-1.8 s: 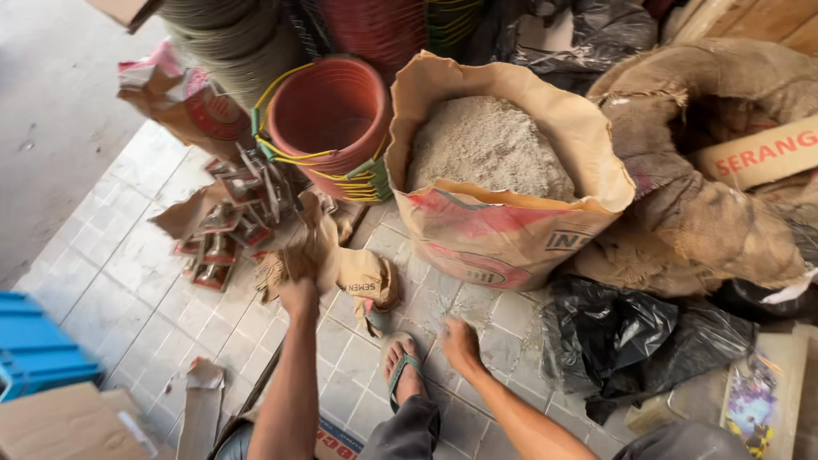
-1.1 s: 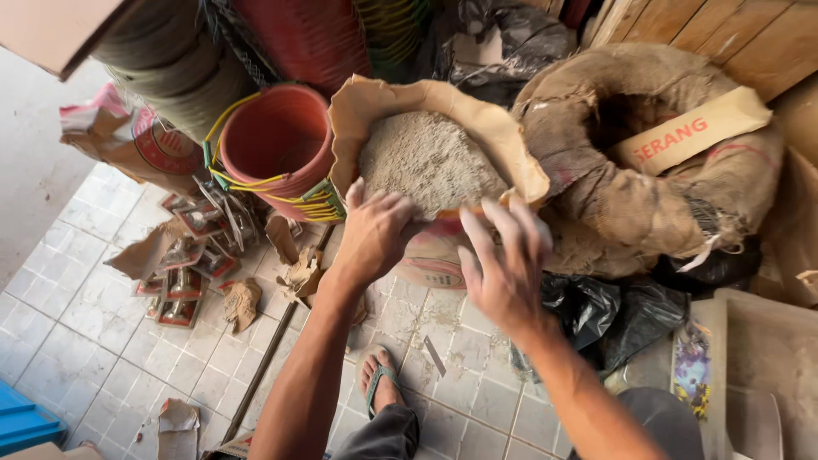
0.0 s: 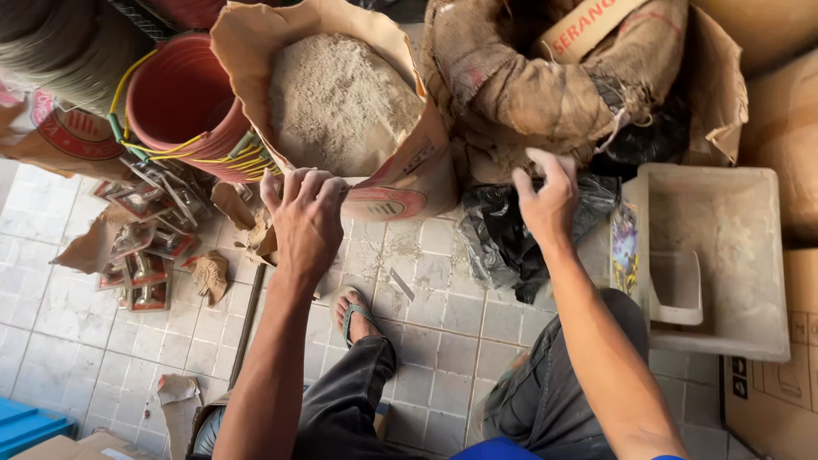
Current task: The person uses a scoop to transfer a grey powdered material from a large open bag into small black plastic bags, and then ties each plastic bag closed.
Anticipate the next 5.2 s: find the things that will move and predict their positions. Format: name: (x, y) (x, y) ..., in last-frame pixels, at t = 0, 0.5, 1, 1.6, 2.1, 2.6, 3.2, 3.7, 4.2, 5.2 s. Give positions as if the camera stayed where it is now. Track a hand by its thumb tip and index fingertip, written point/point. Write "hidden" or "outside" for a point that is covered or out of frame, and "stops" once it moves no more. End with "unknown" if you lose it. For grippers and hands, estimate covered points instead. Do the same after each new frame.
black plastic bag: (509, 236) (508, 232) (474, 212) (422, 260) (499, 264) (586, 264) (503, 300) (485, 294) (470, 298) (361, 314)
crumpled bunch of black plastic bags: (588, 207) (588, 207) (439, 240) (383, 317) (512, 335) (452, 222) (440, 214) stops
dusty rectangular plastic tub: (703, 259) (703, 259) (703, 259) (703, 259) (703, 259) (703, 259) (703, 259) (703, 259) (703, 259) (663, 238)
left hand: (343, 191)/(342, 186) (442, 274)/(430, 249) (488, 265)/(475, 273) (432, 268)/(439, 273) (486, 324)/(476, 320) (487, 248)/(482, 250) (501, 274)/(497, 277) (474, 288)/(473, 293) (456, 285)/(455, 290) (288, 321)/(298, 338)
right hand: (519, 172)/(531, 150) (531, 229)/(532, 231) (515, 228)/(507, 228) (481, 280)/(473, 281) (533, 256)/(528, 250) (624, 248)/(620, 252) (541, 273)/(533, 284) (469, 290)/(475, 300) (449, 290)/(446, 298) (613, 273)/(634, 267)

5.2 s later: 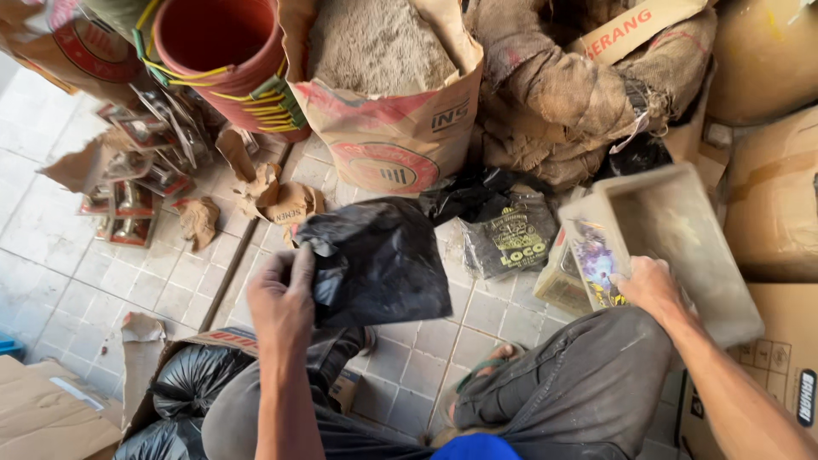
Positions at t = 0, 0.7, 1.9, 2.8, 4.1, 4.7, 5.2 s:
black plastic bag: (374, 262) (249, 263) (362, 259) (426, 276) (430, 256) (429, 249) (402, 277)
dusty rectangular plastic tub: (662, 256) (438, 302) (395, 243) stops
left hand: (309, 248)/(315, 267) (168, 291)/(181, 302) (363, 243)/(366, 250) (381, 233)/(388, 246) (435, 247)/(430, 249) (350, 262)/(350, 263) (342, 279)/(346, 260)
right hand: (612, 278)/(632, 276) (446, 356)/(443, 354) (371, 271)/(370, 240) (438, 283)/(441, 280) (423, 262)/(435, 266) (490, 222)/(499, 226) (429, 259)/(431, 247)

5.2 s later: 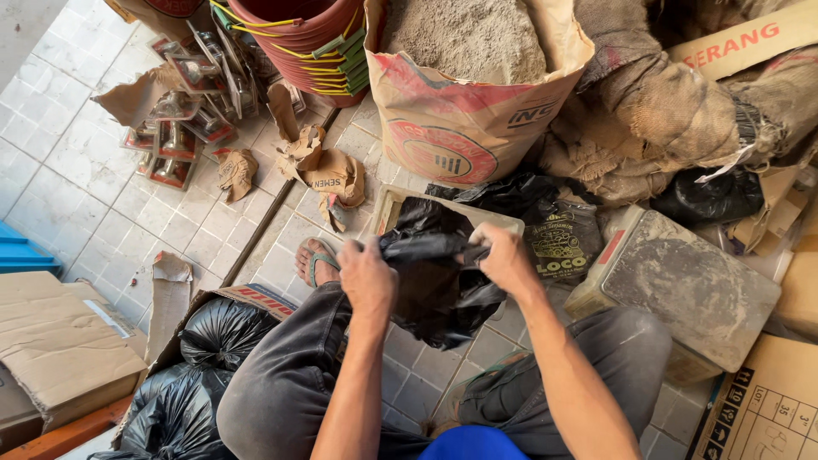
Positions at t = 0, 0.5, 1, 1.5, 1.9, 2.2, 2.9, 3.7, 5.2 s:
black plastic bag: (435, 275) (393, 257) (411, 285) (425, 287) (431, 263) (432, 268) (450, 254) (439, 244) (447, 247)
white plastic scoop: hidden (464, 255) (481, 234) (460, 261) (468, 231) (470, 236) (582, 65) outside (480, 36)
left hand: (372, 266)/(379, 247) (337, 262)/(335, 249) (363, 262)/(358, 249) (392, 268)/(384, 261) (395, 274)/(400, 244) (399, 276)/(398, 274) (406, 259)/(405, 251) (403, 259)/(395, 239) (414, 264)/(404, 239)
right hand: (465, 261)/(470, 249) (463, 258)/(478, 253) (504, 257)/(512, 254) (474, 289)/(479, 293) (473, 252)/(476, 260) (472, 255)/(475, 261) (620, 115)/(669, 162) (519, 12)/outside (467, 33)/(500, 33)

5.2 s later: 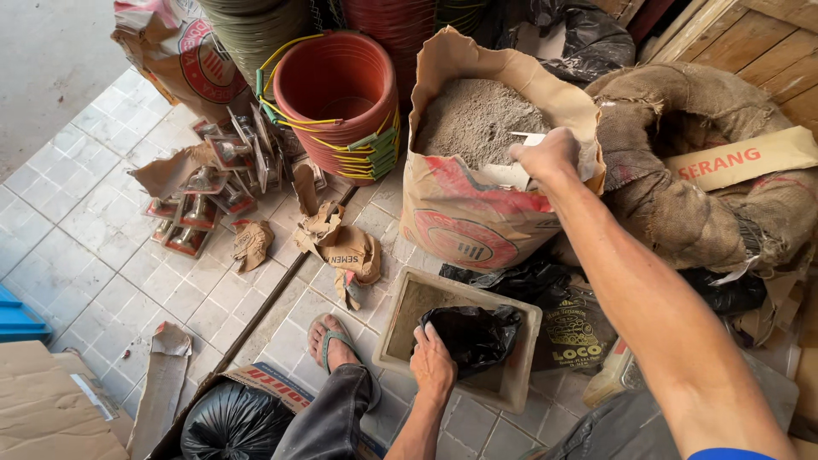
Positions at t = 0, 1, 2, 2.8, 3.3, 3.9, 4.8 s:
white plastic scoop: (521, 158) (581, 141) (486, 348) (529, 345) (519, 340) (480, 346) (480, 346)
left hand: (438, 353)/(429, 326) (437, 356)/(427, 326) (440, 370)/(435, 318) (466, 363)/(477, 312) (424, 351)/(435, 308) (453, 347)/(433, 340) (427, 340)/(409, 339)
right hand: (506, 153)/(535, 153) (610, 138)/(617, 139) (485, 362)/(496, 352) (490, 358)/(508, 353) (511, 354)/(531, 353) (487, 350)/(503, 344) (518, 337)/(518, 344)

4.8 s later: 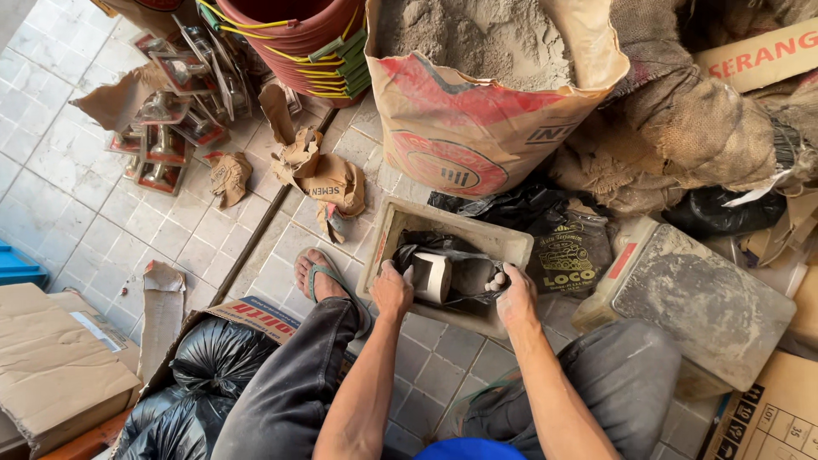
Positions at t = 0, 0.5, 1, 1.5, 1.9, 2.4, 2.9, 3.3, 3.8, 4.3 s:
black plastic bag: (454, 268) (454, 266) (455, 267) (433, 264) (430, 263) (435, 257) (432, 250) stops
white plastic scoop: (432, 276) (432, 276) (432, 276) (445, 250) (441, 255) (558, 26) outside outside (448, 49) (463, 50)
left hand: (411, 268)/(393, 267) (387, 245)/(394, 252) (414, 273)/(402, 280) (401, 245)/(387, 237) (404, 266)/(399, 234) (403, 223)/(386, 210) (381, 112)/(357, 103) (384, 92)/(372, 79) (386, 97)/(383, 77) (405, 157)/(384, 155)
right hand: (503, 262)/(503, 269) (513, 258)/(514, 259) (516, 257)/(519, 252) (437, 262)/(447, 269) (446, 281)/(466, 272) (632, 57)/(694, 88) outside (468, 31)/(485, 1) (483, 75)/(501, 54) (506, 61)/(523, 53)

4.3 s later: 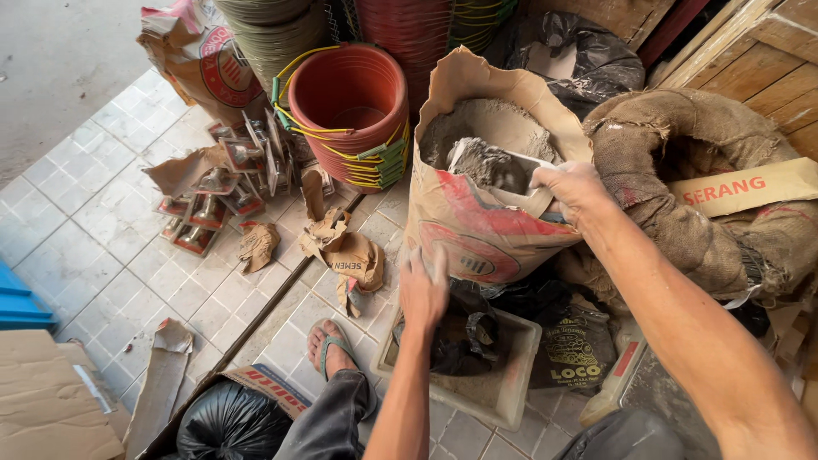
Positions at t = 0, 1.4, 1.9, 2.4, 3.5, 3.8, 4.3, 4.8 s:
black plastic bag: (463, 335) (461, 361) (457, 352) (465, 353) (465, 346) stops
white plastic scoop: (505, 176) (492, 346) (465, 339) (507, 349) (535, 126) (519, 133) (515, 160) (496, 175)
left hand: (445, 249)/(422, 244) (423, 321)/(430, 316) (437, 329)/(445, 321) (431, 341)/(429, 346) (428, 316)/(423, 318) (428, 314)/(422, 319) (431, 313)/(423, 313) (432, 313)/(424, 311)
right hand: (530, 182)/(541, 176) (516, 346)/(530, 345) (465, 357)/(478, 345) (500, 366)/(511, 354) (558, 140)/(560, 108) (539, 152)/(549, 113) (534, 174)/(536, 138) (510, 181)/(510, 160)

